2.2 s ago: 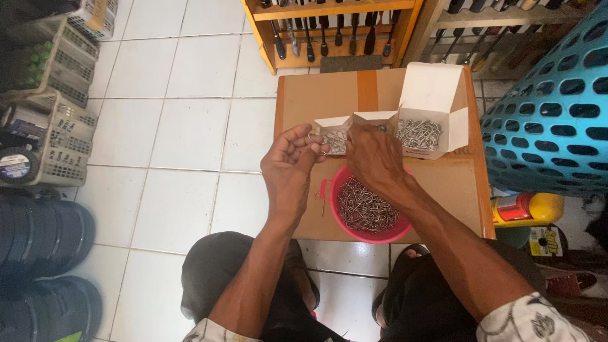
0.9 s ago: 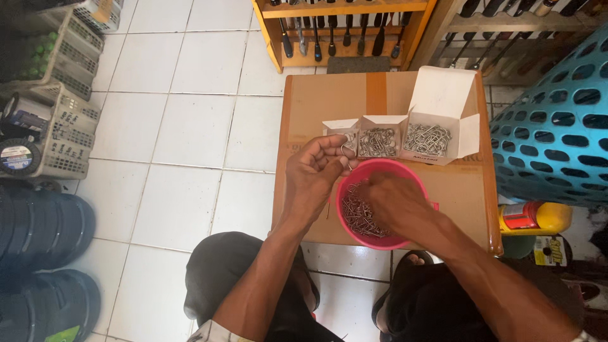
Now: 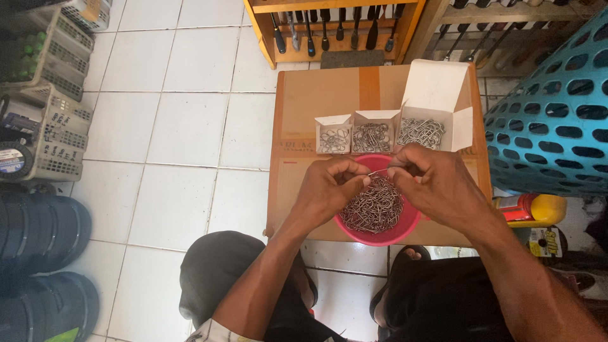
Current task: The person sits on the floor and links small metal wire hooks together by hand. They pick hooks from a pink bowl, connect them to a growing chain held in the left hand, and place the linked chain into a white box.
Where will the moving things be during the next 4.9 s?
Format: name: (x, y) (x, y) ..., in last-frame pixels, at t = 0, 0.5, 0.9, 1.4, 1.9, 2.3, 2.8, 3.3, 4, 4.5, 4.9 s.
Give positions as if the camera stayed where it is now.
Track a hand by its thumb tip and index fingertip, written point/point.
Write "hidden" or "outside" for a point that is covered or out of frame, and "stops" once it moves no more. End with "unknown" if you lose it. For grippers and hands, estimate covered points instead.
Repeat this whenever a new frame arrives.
metal wire hook: (367, 178) (371, 187) (363, 172) (357, 164) (319, 145) (317, 146) (329, 153) (332, 155) (366, 175) (363, 173) (363, 168)
metal wire hook: (380, 172) (377, 180) (378, 160) (365, 161) hidden hidden hidden hidden hidden hidden hidden
left hand: (365, 183)/(368, 174) (368, 191)/(372, 185) (358, 169)/(360, 156) (358, 166)/(354, 152) (309, 145)/(305, 130) (309, 145)/(305, 131) (323, 148)/(319, 134) (325, 151)/(325, 136) (367, 175)/(368, 170) (366, 174)/(362, 181) (363, 167)/(364, 167)
right hand: (393, 172)/(392, 171) (381, 173)/(390, 180) (386, 165)/(384, 165) (372, 168)/(374, 166) (351, 148)/(358, 152) (344, 138)/(349, 144) (360, 197)/(358, 187) (362, 197)/(359, 198) (386, 184)/(389, 196) (394, 180)/(377, 176) (390, 187)/(375, 174)

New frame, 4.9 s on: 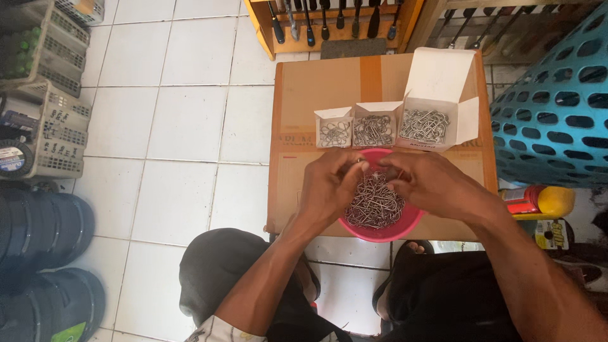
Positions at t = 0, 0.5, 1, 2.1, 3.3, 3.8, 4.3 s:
metal wire hook: (363, 163) (349, 153) (355, 161) (352, 165) (362, 176) stops
metal wire hook: (382, 174) (370, 168) (376, 170) hidden (373, 171) stops
left hand: (363, 163)/(364, 162) (352, 153)/(352, 155) (355, 161)/(355, 163) (351, 168)/(351, 171) (364, 172)/(370, 157) (361, 179)/(370, 160) (366, 175)/(375, 159)
right hand: (391, 183)/(375, 169) (373, 185)/(370, 188) (384, 176)/(385, 187) (388, 181)/(391, 181) (391, 167)/(372, 163) (383, 175)/(376, 182) (384, 173)/(373, 179)

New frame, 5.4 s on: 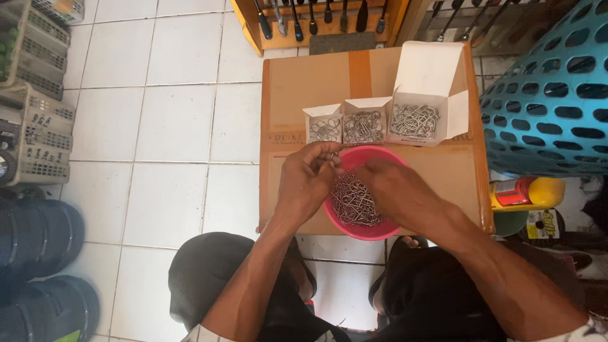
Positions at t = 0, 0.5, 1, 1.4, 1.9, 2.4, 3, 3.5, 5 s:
metal wire hook: hidden hidden hidden hidden hidden (366, 175) (361, 170) (356, 166) hidden
left hand: (330, 166)/(342, 149) (331, 167)/(344, 146) (327, 165)/(337, 149) (331, 163)/(344, 146) (333, 163)/(345, 148) (336, 165)/(347, 149) (337, 162)/(343, 145) (344, 164)/(349, 149) (336, 156)/(341, 149)
right hand: (369, 182)/(359, 179) (359, 185)/(357, 183) (363, 185)/(357, 186) (380, 185)/(376, 185) (376, 195)/(375, 190) (379, 181)/(368, 182) (370, 180)/(362, 185) (362, 179)/(353, 180) (435, 121)/(438, 135)

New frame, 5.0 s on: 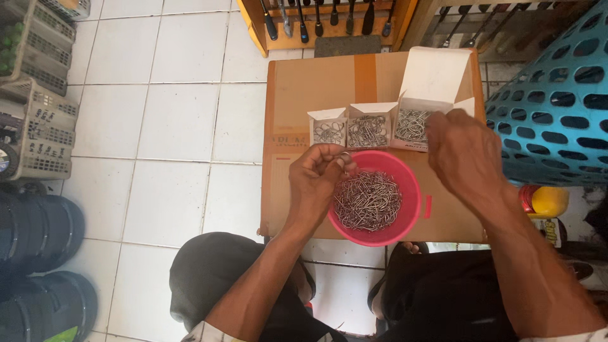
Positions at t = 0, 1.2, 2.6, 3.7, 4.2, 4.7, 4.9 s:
metal wire hook: (346, 160) (339, 160) (359, 176) (346, 165) (336, 158) stops
left hand: (339, 159)/(345, 153) (335, 157)/(338, 151) (356, 172)/(361, 166) (342, 164)/(349, 157) (329, 156)/(335, 148) stops
right hand: (441, 127)/(443, 141) (358, 190)/(353, 191) (373, 172)/(364, 165) (395, 130)/(385, 127) (376, 163)/(368, 167) (368, 186)/(370, 186) (371, 184)/(375, 189)

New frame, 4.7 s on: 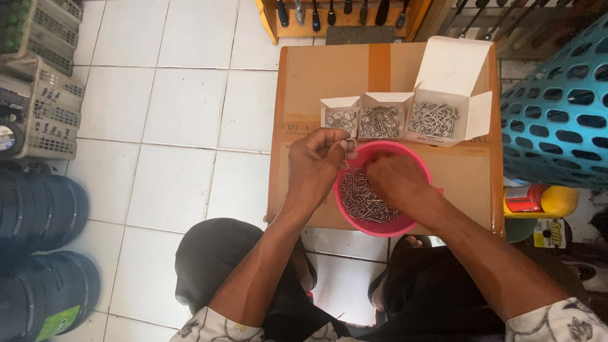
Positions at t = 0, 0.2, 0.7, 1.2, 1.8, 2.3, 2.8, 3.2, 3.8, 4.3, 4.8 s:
metal wire hook: (350, 147) (349, 147) (353, 149) (354, 150) (353, 150) (353, 151) (355, 151) (363, 155) (378, 178) (376, 178) (357, 156)
left hand: (343, 145)/(348, 137) (343, 144)/(347, 136) (349, 146)/(353, 139) (350, 147)/(356, 141) (348, 147)/(354, 141) (348, 148)/(354, 141) (350, 149)/(357, 143) (357, 154)/(364, 146) (376, 172)/(383, 174) (373, 175)/(382, 167) (351, 154)/(358, 145)
right hand: (377, 177)/(378, 178) (380, 176)/(384, 180) (394, 168)/(393, 171) (391, 178)/(383, 179) (392, 187)/(383, 185) (380, 180)/(374, 178) (392, 181)/(382, 180) (396, 179)/(390, 177) (392, 168)/(389, 165) (390, 172)/(384, 164) (415, 123)/(415, 115)

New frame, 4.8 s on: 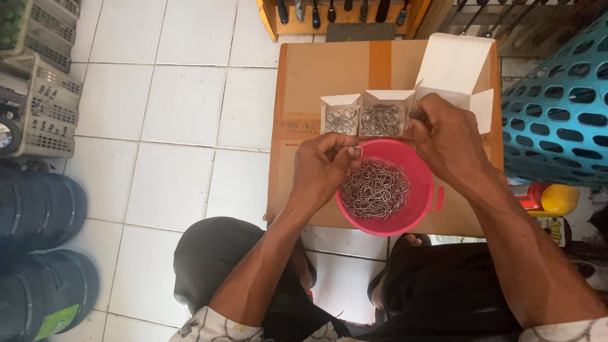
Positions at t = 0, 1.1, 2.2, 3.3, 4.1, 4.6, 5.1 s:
metal wire hook: (356, 154) (353, 151) (365, 167) (302, 122) (295, 125) (306, 136) (330, 155)
left hand: (351, 152)/(358, 144) (347, 148)/(355, 141) (362, 164)/(369, 156) (299, 123)/(301, 111) (290, 126)/(294, 112) (300, 136)/(304, 121) (325, 153)/(332, 139)
right hand: (415, 121)/(414, 113) (380, 176)/(370, 176) (378, 163)/(372, 165) (364, 115)/(362, 122) (369, 167)/(366, 174) (372, 188)/(365, 183) (380, 184)/(376, 189)

